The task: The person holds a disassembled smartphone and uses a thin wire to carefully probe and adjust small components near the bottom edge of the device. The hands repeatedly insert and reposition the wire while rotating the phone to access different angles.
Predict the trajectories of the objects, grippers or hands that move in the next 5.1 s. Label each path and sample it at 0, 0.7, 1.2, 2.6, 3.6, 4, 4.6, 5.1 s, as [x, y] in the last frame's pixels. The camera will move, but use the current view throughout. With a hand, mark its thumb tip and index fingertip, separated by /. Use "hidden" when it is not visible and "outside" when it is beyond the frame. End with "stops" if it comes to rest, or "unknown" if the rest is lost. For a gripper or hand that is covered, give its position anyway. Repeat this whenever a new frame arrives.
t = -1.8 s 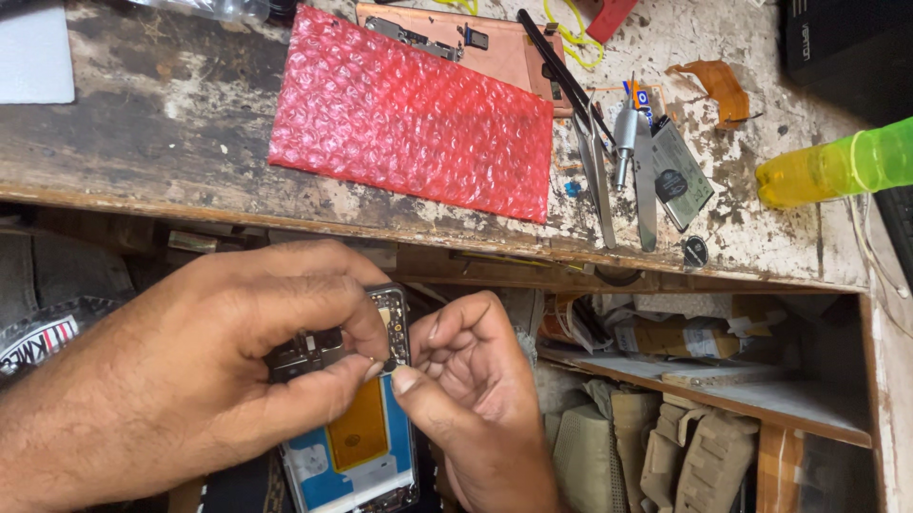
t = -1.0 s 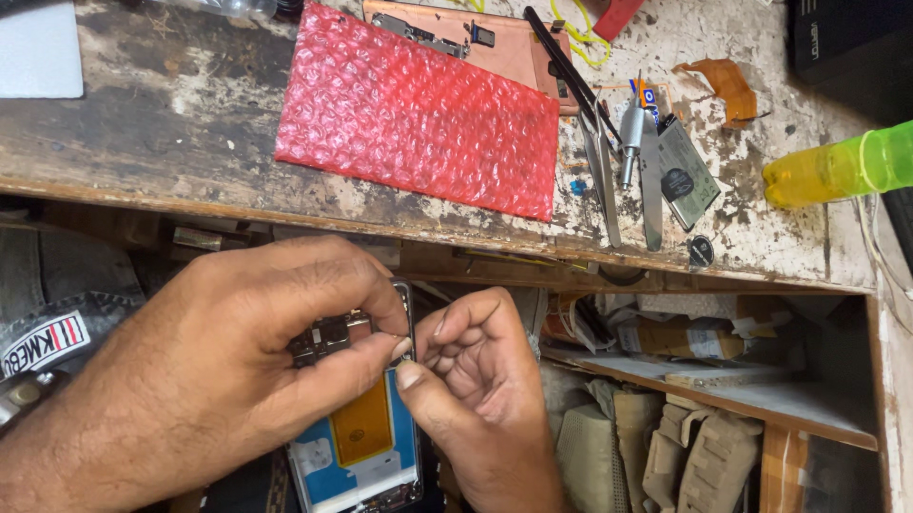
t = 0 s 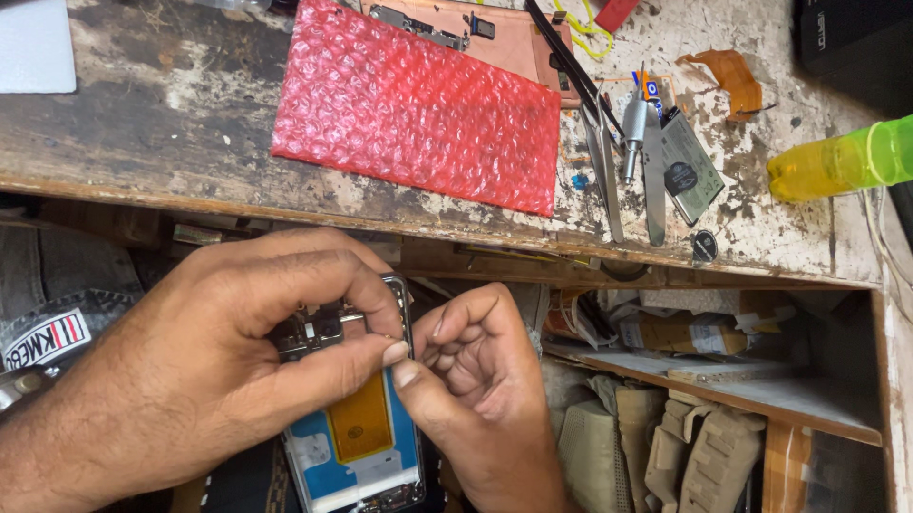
left hand: [381, 360]/[376, 347] [383, 353]/[374, 343] [376, 357]/[366, 344] [354, 353]/[364, 314] [374, 346]/[375, 325] [377, 344]/[375, 317] [376, 350]/[377, 320] [377, 359]/[382, 311]
right hand: [403, 368]/[441, 331] [403, 368]/[440, 329] [402, 368]/[439, 331] [403, 369]/[440, 331] [400, 364]/[437, 330] [399, 363]/[436, 330] [397, 349]/[429, 314] [396, 350]/[432, 313]

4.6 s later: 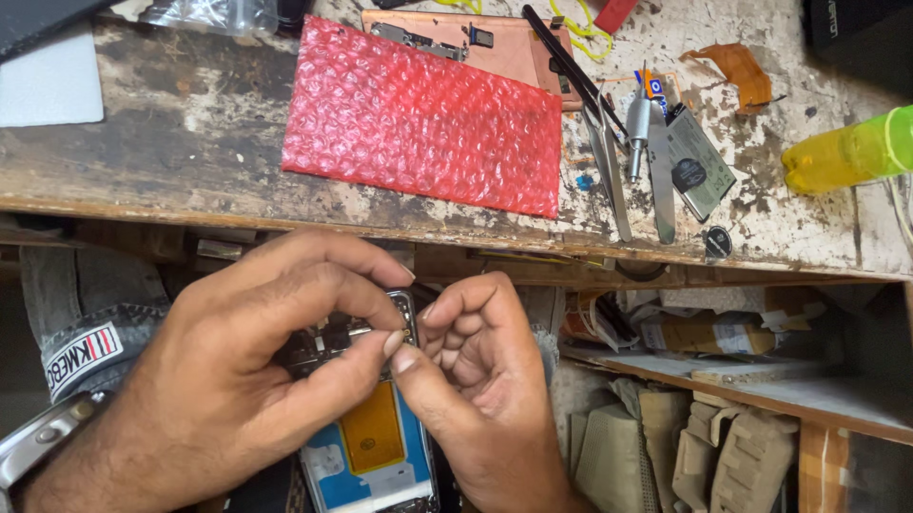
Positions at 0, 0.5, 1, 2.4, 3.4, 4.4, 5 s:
disassembled smartphone: [361, 412] [355, 415] [352, 413] [333, 424] [359, 417] stops
left hand: [380, 355]/[380, 326] [380, 364]/[384, 317] [371, 366]/[363, 346] [348, 370]/[344, 347] [384, 358]/[375, 322] [385, 351]/[383, 321] [369, 343]/[378, 323]

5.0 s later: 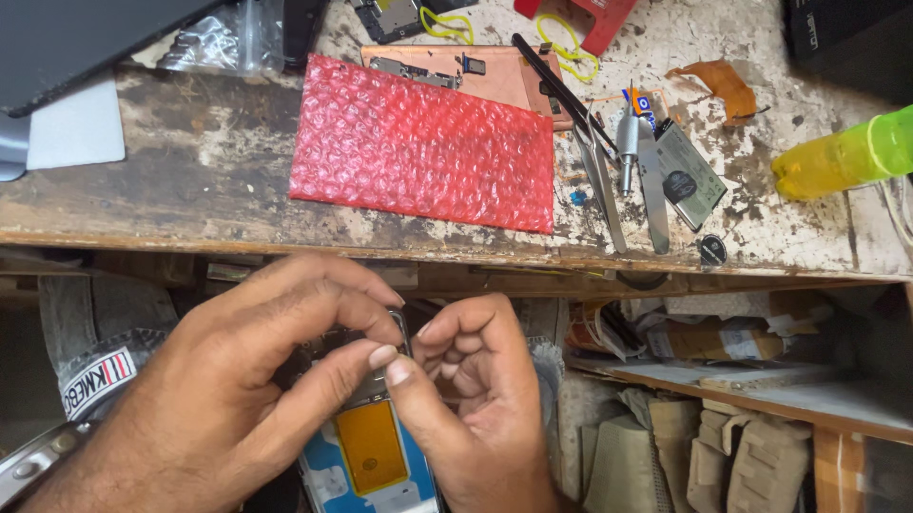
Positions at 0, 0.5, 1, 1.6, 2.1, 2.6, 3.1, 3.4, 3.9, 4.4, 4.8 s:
disassembled smartphone: [359, 427] [367, 425] [362, 430] [357, 428] [359, 434] [358, 438] [359, 440] [355, 437] [355, 439] [343, 455] [341, 454]
left hand: [367, 362]/[375, 341] [354, 362]/[361, 306] [345, 368]/[355, 310] [342, 368]/[354, 317] [345, 377]/[356, 325] [352, 380]/[357, 332] [347, 380]/[355, 330] [346, 378]/[354, 329] [345, 376]/[352, 332] [338, 397]/[351, 339] [327, 403]/[340, 344]
right hand: [395, 364]/[431, 336] [396, 371]/[434, 333] [388, 378]/[427, 343] [390, 372]/[427, 340] [387, 370]/[424, 348] [382, 371]/[420, 352] [380, 371]/[415, 354] [381, 373]/[412, 353] [381, 372]/[411, 353] [394, 377]/[426, 354] [398, 379]/[433, 352]

